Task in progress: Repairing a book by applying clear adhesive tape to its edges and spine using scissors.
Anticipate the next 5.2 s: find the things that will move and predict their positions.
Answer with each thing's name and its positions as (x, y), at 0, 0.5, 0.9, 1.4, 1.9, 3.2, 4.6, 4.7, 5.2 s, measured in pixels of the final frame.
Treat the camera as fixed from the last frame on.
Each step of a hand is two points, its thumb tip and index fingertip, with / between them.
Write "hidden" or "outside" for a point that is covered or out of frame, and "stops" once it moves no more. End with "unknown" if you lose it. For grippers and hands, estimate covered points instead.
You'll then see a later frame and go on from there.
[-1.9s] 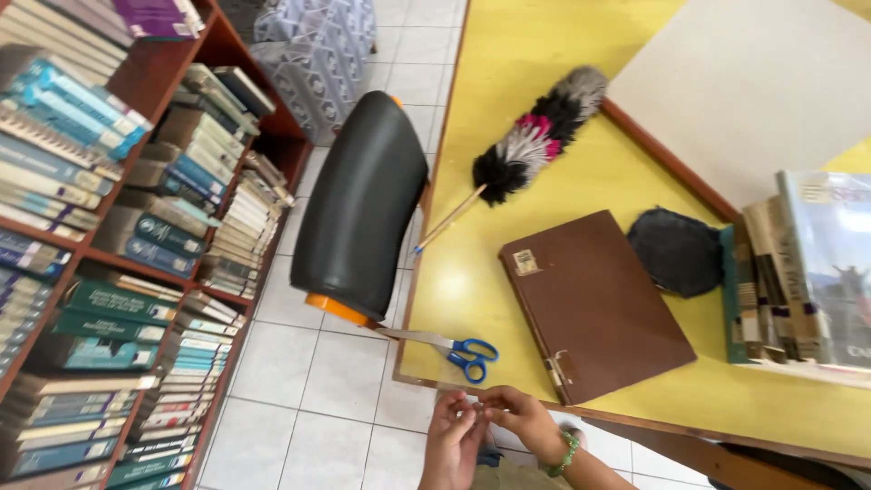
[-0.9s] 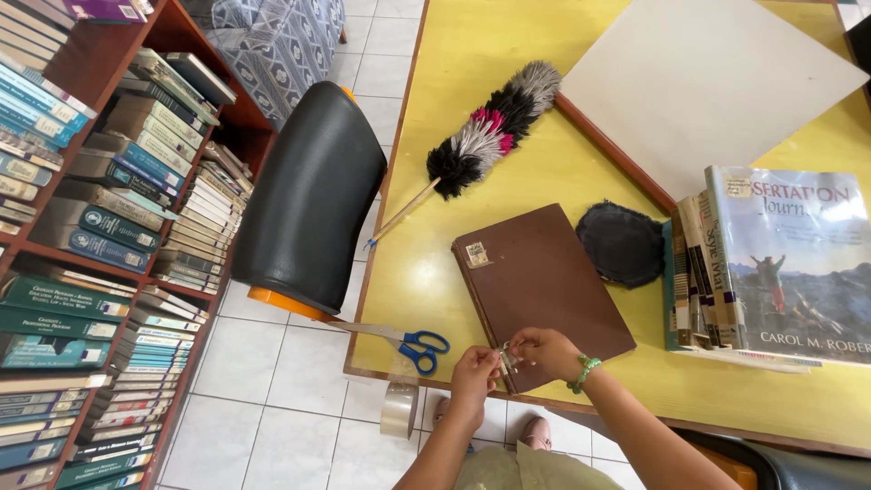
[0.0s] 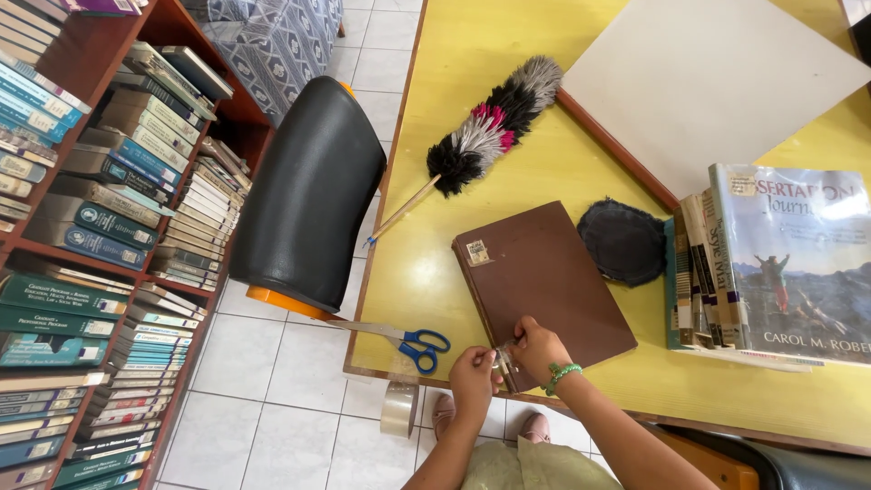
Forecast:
blue-handled scissors: (404, 339) (404, 339) (404, 339) (404, 339) (404, 339) (404, 339) (410, 342) (410, 342) (441, 390)
left hand: (493, 352)/(495, 357) (492, 352)/(496, 354) (493, 358)/(495, 354) (492, 357)/(495, 354) (491, 355)/(496, 355) (509, 394)/(495, 364) (351, 404)/(337, 372) (351, 398)/(341, 375) (342, 395)/(349, 381)
right hand: (515, 348)/(520, 340) (510, 349)/(527, 337) (505, 341)/(531, 333) (503, 348)/(527, 337) (498, 349)/(527, 336) (496, 354)/(525, 342) (435, 356)/(435, 350) (430, 359)/(434, 349) (459, 406)/(450, 412)

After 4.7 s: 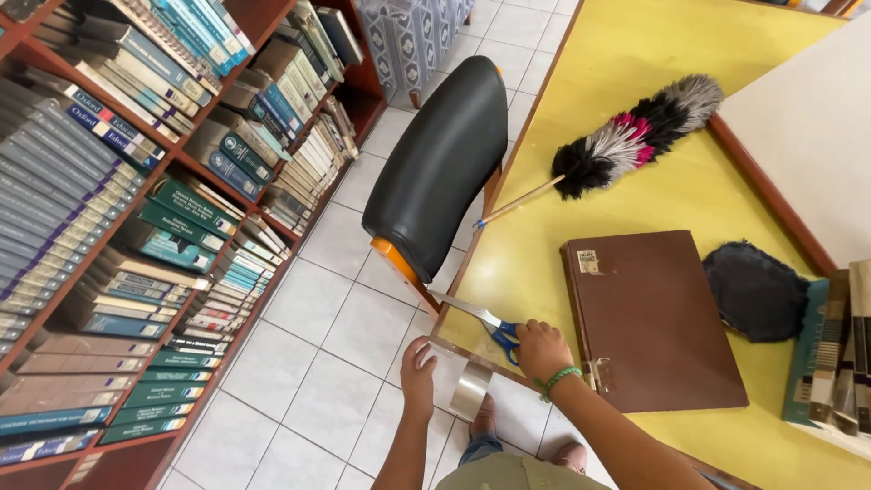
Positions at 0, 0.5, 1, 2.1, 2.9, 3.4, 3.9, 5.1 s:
blue-handled scissors: (495, 325) (525, 378) (533, 400) (492, 410) (488, 410) (484, 400) (499, 315) (503, 313)
strip of clear tape: hidden (435, 349) hidden (423, 390) (422, 390) (411, 397) (440, 383) (606, 371)
left hand: (433, 361)/(427, 337) (422, 356)/(431, 345) (425, 363)/(407, 334) (413, 383)/(404, 368) (409, 384)/(407, 381) (401, 392)/(398, 390) (433, 377)/(432, 375) (599, 368)/(597, 376)
right hand: (515, 347)/(519, 339) (543, 398)/(532, 401) (552, 435)/(549, 424) (514, 423)/(517, 424) (507, 425)/(511, 426) (511, 413)/(506, 408) (518, 359)/(513, 321) (616, 376)/(628, 354)

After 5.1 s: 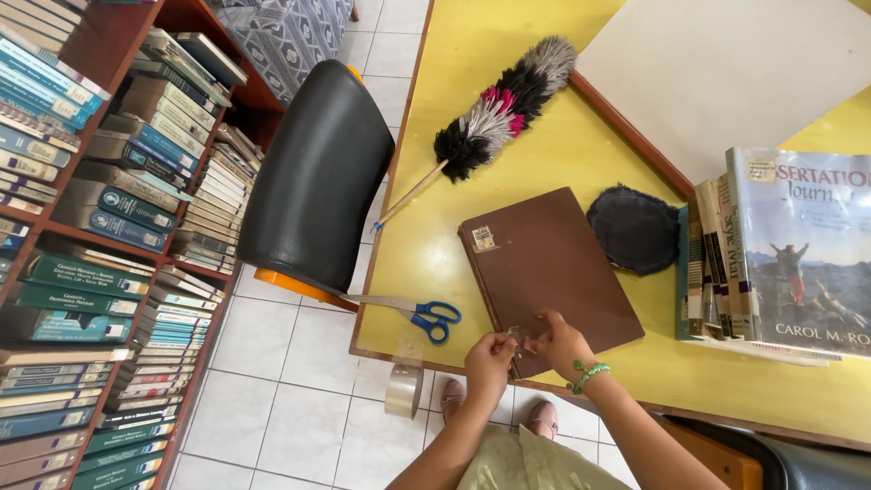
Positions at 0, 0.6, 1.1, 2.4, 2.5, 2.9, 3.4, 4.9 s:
left hand: (512, 340)/(511, 348) (511, 349)/(512, 358) (507, 351)/(507, 363) (500, 353)/(506, 362) (500, 353)/(505, 361) (500, 354)/(504, 356) (503, 358)/(503, 359) (401, 413)/(391, 388)
right hand: (527, 343)/(537, 318) (529, 352)/(540, 344) (525, 352)/(538, 345) (511, 349)/(533, 348) (512, 353)/(533, 347) (519, 360)/(537, 349) (522, 369)/(543, 361) (548, 359)/(537, 370)

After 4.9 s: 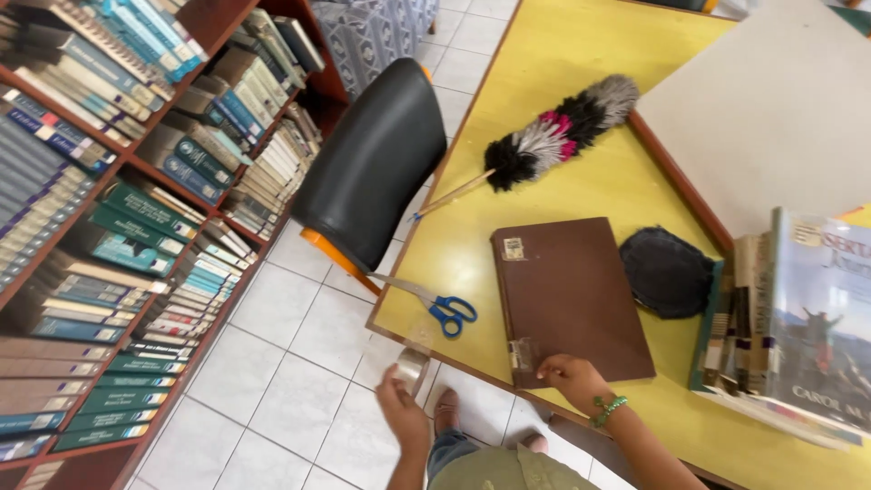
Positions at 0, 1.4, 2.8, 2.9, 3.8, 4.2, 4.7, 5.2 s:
blue-handled scissors: (433, 301) (437, 393) (423, 387) (421, 384) (438, 298) stops
brown hardcover book: (572, 302) (572, 302) (572, 302) (572, 302) (571, 313) (579, 354) (580, 362) (580, 362)
strip of clear tape: hidden (370, 346) (368, 374) (348, 385) hidden hidden (508, 353) (510, 325)
left hand: (399, 391)/(396, 366) (357, 359)/(361, 354) (356, 375)/(353, 372) (349, 385)/(342, 381) (424, 342)/(429, 341) (479, 363)/(481, 347) (509, 371)/(517, 331) (507, 339)/(508, 322)
right hand: (552, 372)/(539, 380) (447, 409)/(459, 416) (442, 401)/(443, 408) (442, 384)/(441, 404) (531, 374)/(521, 334) (544, 431)/(538, 397) (514, 360)/(499, 358) (517, 326)/(515, 321)

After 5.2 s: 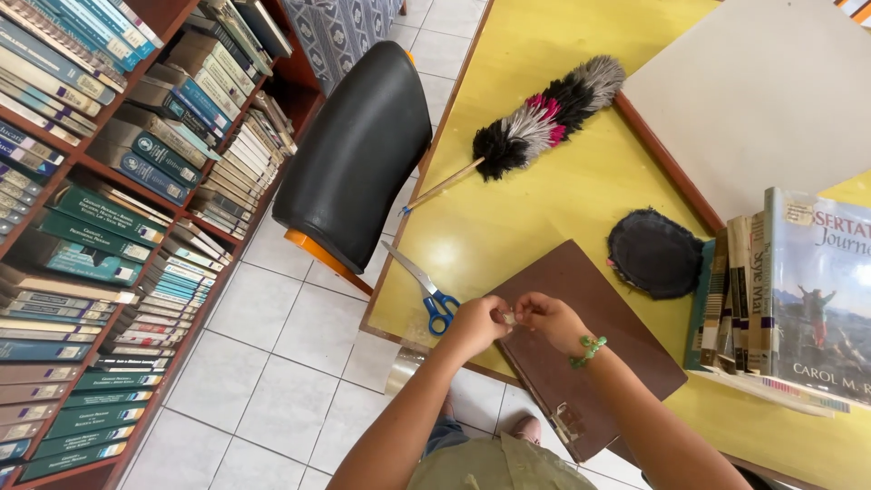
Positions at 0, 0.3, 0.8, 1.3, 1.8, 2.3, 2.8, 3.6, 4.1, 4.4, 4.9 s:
left hand: (509, 331)/(508, 315) (504, 323)/(501, 321) (493, 327)/(495, 323) (499, 331)/(492, 331) (494, 334)/(490, 332) stops
right hand: (517, 317)/(515, 313) (515, 314)/(513, 311) (515, 318)/(516, 317) (509, 325)/(516, 324) (508, 324)/(513, 325) (505, 325)/(518, 321) (497, 327)/(522, 319) (500, 327)/(521, 320) stops

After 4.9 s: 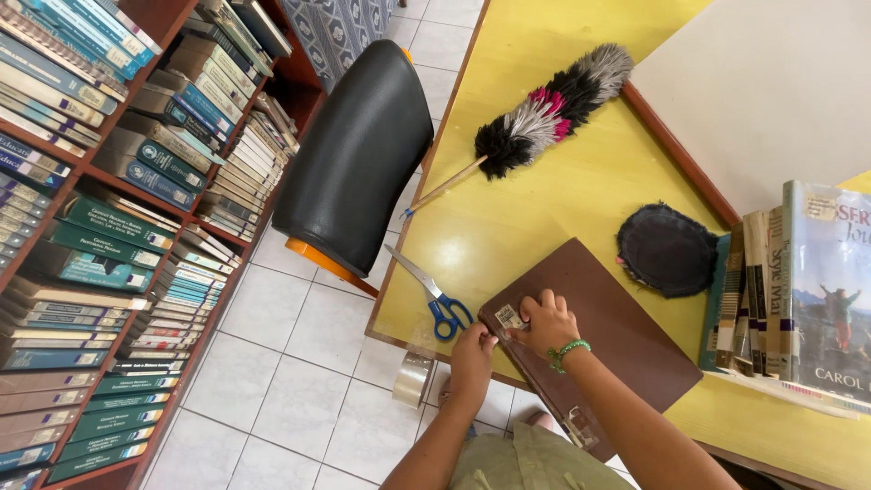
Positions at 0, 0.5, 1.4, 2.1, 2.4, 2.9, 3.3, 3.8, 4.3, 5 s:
blue-handled scissors: (438, 297) (438, 297) (438, 297) (431, 298) (463, 356) (453, 368) (439, 364) (440, 359) (422, 304) (426, 308)
strip of clear tape: hidden hidden hidden (381, 357) (382, 352) (379, 353) (375, 354) (371, 381) (409, 364) (503, 354)
left hand: (495, 338)/(489, 335) (497, 345)/(494, 346) (430, 375)/(431, 354) (369, 349)/(369, 347) (374, 349)/(371, 343) (369, 355)/(369, 346) (360, 352)/(361, 353) (354, 374)/(357, 372) (411, 370)/(407, 363) (508, 355)/(488, 324)
right hand: (508, 335)/(529, 322) (501, 335)/(528, 321) (523, 340)/(524, 328) (453, 321)/(457, 317) (477, 368)/(471, 372) (471, 379)/(477, 383) (452, 376)/(459, 378) (456, 365)/(451, 369) (431, 349)/(432, 327) (513, 352)/(506, 349)

